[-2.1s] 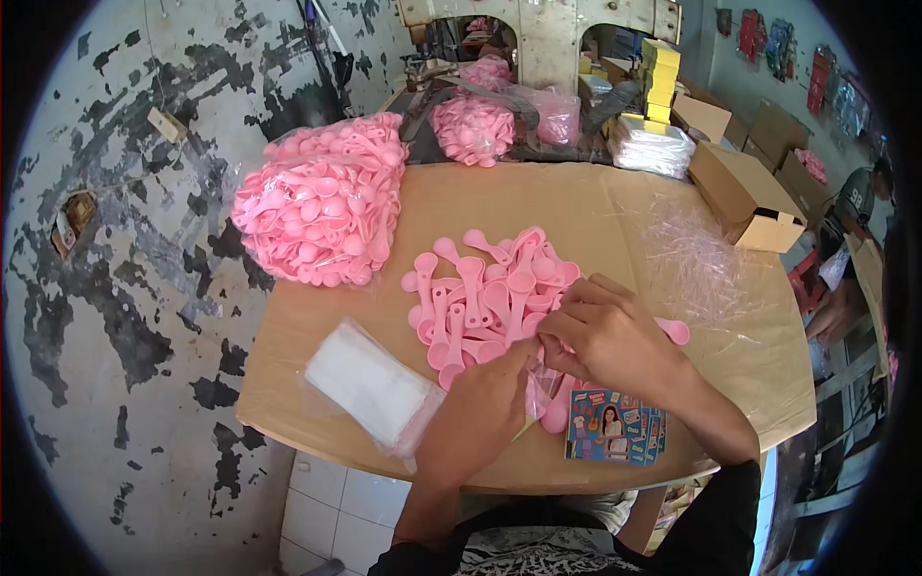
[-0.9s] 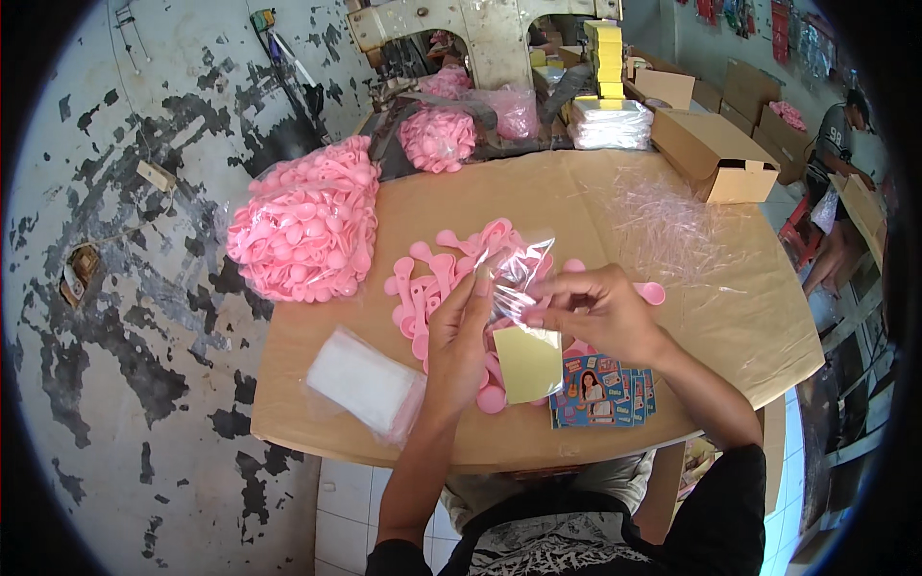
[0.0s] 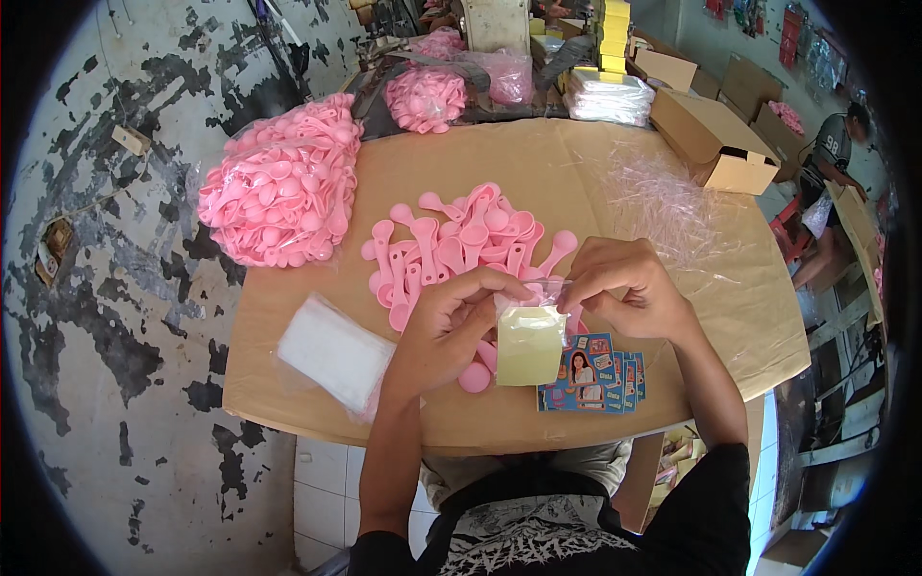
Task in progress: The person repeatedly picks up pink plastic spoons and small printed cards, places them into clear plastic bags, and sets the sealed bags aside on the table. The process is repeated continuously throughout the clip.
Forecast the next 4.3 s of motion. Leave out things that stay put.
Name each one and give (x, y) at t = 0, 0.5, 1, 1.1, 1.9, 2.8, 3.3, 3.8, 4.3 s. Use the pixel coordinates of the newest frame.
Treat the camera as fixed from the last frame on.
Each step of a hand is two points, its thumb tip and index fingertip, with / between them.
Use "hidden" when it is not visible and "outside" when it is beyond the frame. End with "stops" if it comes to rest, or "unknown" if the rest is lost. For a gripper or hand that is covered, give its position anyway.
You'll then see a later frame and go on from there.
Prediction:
clear bag packed with card and spoon: (529, 336) (546, 321) (753, 442) (748, 460) hidden hidden hidden hidden hidden
clear plastic bag: hidden hidden hidden hidden hidden (325, 309) (338, 334) (331, 318) (346, 326)
blue printed card with yellow back: (578, 373) (578, 373) (578, 373) (578, 373) (578, 373) (578, 373) (578, 373) (557, 331) (528, 268)
left hand: (499, 300)/(521, 293) (528, 327)/(515, 308) (320, 382)/(316, 382) (286, 386)/(283, 383) (303, 367)/(292, 358) (373, 398)/(352, 367) (359, 329)/(379, 285) (406, 298)/(414, 273) (414, 283)/(413, 280)
right hand: (587, 296)/(567, 305) (591, 278)/(585, 250) (790, 414)/(787, 411) (776, 441)/(776, 435) (496, 337)/(488, 321) (374, 298)/(378, 296) (468, 341)/(451, 320) (582, 342)/(564, 314) (545, 285)/(525, 270)

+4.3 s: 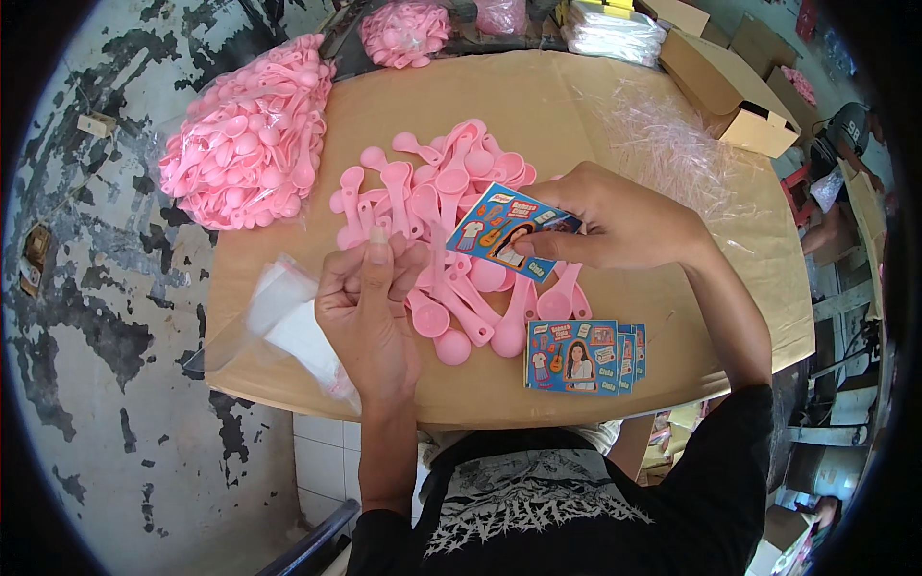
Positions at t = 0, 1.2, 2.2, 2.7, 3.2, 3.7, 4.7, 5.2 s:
clear plastic bag: (295, 310) (327, 270) (355, 307) (393, 306) (419, 280) (415, 297) (409, 298) (395, 299)
blue printed card with yellow back: (511, 230) (484, 244) (494, 282) (482, 300) (435, 276) (410, 294) (377, 300) (359, 309)
pink plastic spoon: (626, 220) (626, 220) (626, 220) (626, 220) (626, 220) (626, 220) (624, 225) (568, 207)
left hand: (371, 251)/(371, 246) (399, 254)/(391, 226) (412, 284)/(416, 254) (453, 291)/(460, 261) (423, 271)/(423, 226) (404, 291)/(402, 212) (436, 301)/(378, 246) (426, 305)/(356, 260)
right hand: (534, 248)/(509, 228) (500, 263)/(481, 244) (502, 299)/(492, 287) (502, 311)/(486, 291) (496, 282)/(468, 267) (474, 288)/(460, 274) (596, 217)/(600, 206) (571, 178)/(571, 172)

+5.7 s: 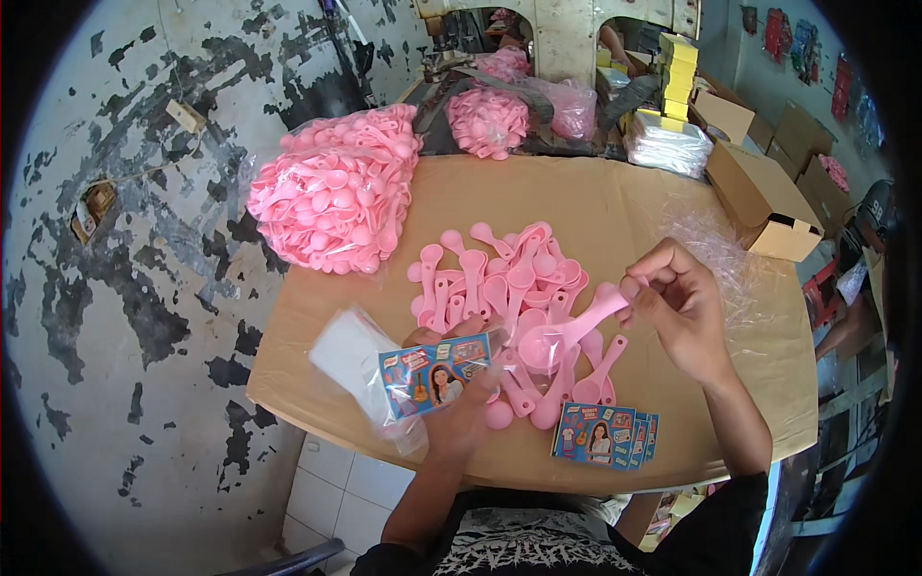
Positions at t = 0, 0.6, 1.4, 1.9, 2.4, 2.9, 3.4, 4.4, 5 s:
clear plastic bag: (461, 366) (515, 378) (535, 369) (584, 361) (562, 320) (548, 354) (548, 372) (529, 322) (540, 322)
blue printed card with yellow back: (436, 374) (501, 380) (518, 370) (591, 383) (559, 349) (539, 383) (536, 404) (529, 350) (537, 349)
pink plastic spoon: (572, 331) (568, 374) (563, 366) (572, 363) hidden hidden hidden hidden hidden
left hand: (496, 372)/(437, 336) (551, 381)/(504, 325) (531, 378)/(504, 323) (599, 388)/(583, 308) (535, 296)/(552, 271) (544, 310)/(567, 303) (541, 335)/(556, 319) (497, 281)/(525, 265) (506, 283)/(537, 263)
right hand: (630, 288)/(636, 279) (570, 397)/(580, 351) (610, 373)/(614, 351) (604, 309)/(618, 304) (572, 286)/(566, 273) (570, 309)/(561, 279) (570, 304)/(581, 294) (637, 273)/(629, 261) (693, 221)/(690, 222)

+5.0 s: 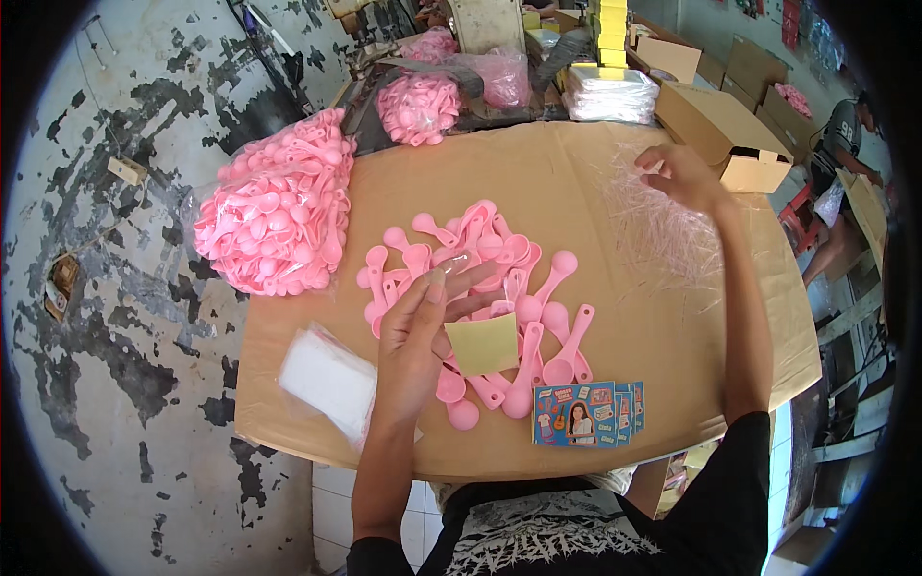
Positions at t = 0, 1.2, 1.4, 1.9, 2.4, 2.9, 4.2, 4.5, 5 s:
clear plastic bag: (480, 317) (491, 335) (488, 338) (491, 348) (499, 324) (767, 447) hidden hidden hidden
blue printed card with yellow back: (483, 346) (496, 349) (489, 348) (492, 353) (501, 330) (765, 450) hidden hidden hidden
clear plastic bag: hidden hidden hidden hidden hidden hidden (347, 389) (338, 356) (319, 350)
left hand: (433, 284)/(466, 255) (452, 298)/(474, 274) (456, 305)/(473, 281) (442, 320)/(466, 306) (495, 357)/(474, 308) (321, 437)/(305, 417) (354, 422)/(354, 409) (352, 420)/(353, 408) (371, 404)/(375, 358)
right hand: (639, 172)/(636, 173) (509, 293)/(489, 281) (518, 288)/(491, 282) (541, 293)/(514, 302) (548, 312)/(550, 298) (792, 448)/(798, 431) (360, 381)/(368, 366) (354, 356)/(365, 354) (423, 381)/(417, 372)

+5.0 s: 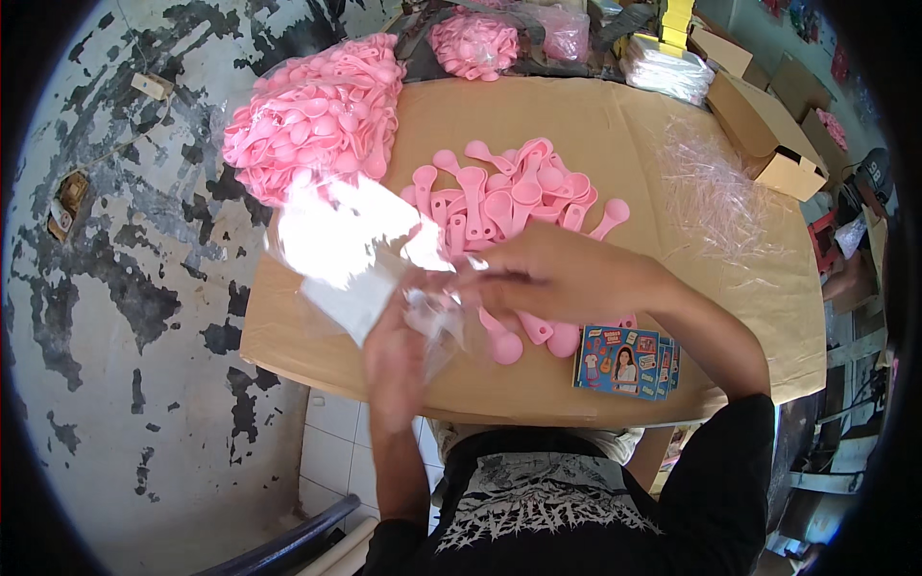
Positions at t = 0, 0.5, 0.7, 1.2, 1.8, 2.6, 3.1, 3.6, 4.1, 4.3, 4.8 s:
clear plastic bag: (367, 248) (463, 254) (441, 272) (532, 258) (558, 289) (470, 314) (493, 321) (451, 296) (478, 283) (515, 286) (613, 252)
blue printed card with yellow back: (618, 360) (607, 324) (621, 282) (585, 298) (576, 295) (438, 323) (453, 328) (408, 313) (435, 304) (480, 299) (613, 272)
pink plastic spoon: hidden hidden hidden hidden hidden hidden (565, 240) (586, 220) (578, 249) (551, 286) (610, 257)
left hand: (419, 315)/(425, 267) (510, 282)/(509, 250) (507, 274)/(510, 250) (564, 293)/(560, 271) (536, 288)/(545, 252) (511, 317)/(474, 278) (527, 332)/(495, 280) (471, 306)/(426, 254) (503, 294)/(453, 241) (525, 284)/(489, 238) (576, 311)/(506, 206)
right hand: (486, 292)/(473, 285) (627, 337)/(631, 321) (626, 300)/(619, 291) (602, 317)/(587, 301) (591, 307)/(585, 302) (609, 261)/(602, 245) (592, 241)/(588, 223) (640, 203)/(627, 200) (640, 231)/(626, 227) (602, 292)/(597, 247) (644, 216)/(657, 201)

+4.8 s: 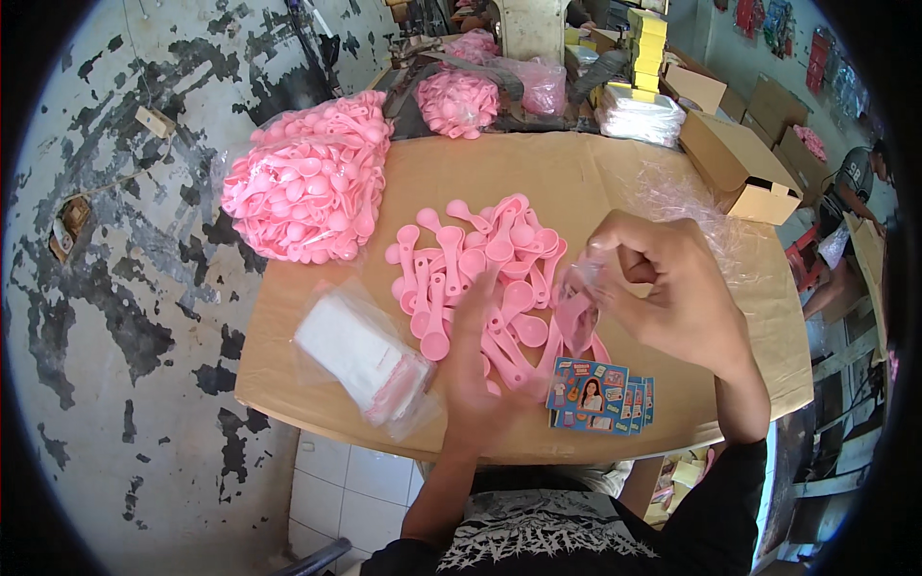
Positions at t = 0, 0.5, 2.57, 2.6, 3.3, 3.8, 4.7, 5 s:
clear plastic bag: (578, 310) (543, 334) (511, 296) (509, 305) (531, 327) (519, 328) (652, 332) (730, 484)
blue printed card with yellow back: (576, 328) (565, 368) (505, 326) (506, 332) (534, 341) (517, 336) (646, 346) (729, 487)
pink plastic spoon: (575, 314) (537, 327) (515, 283) (512, 286) hidden hidden hidden hidden
left hand: (546, 363)/(482, 271) (541, 370)/(547, 345) (490, 231)/(522, 229) (493, 237)/(523, 233) (513, 270)/(536, 261) (507, 286)/(525, 284) (477, 310)/(484, 267) (336, 326)/(332, 294)
right hand: (606, 275)/(618, 261) (561, 271)/(561, 257) (557, 283)/(537, 263) (548, 288)/(531, 270) (543, 287)/(529, 274) (574, 294)/(551, 295) (679, 322)/(678, 297) (766, 468)/(767, 464)

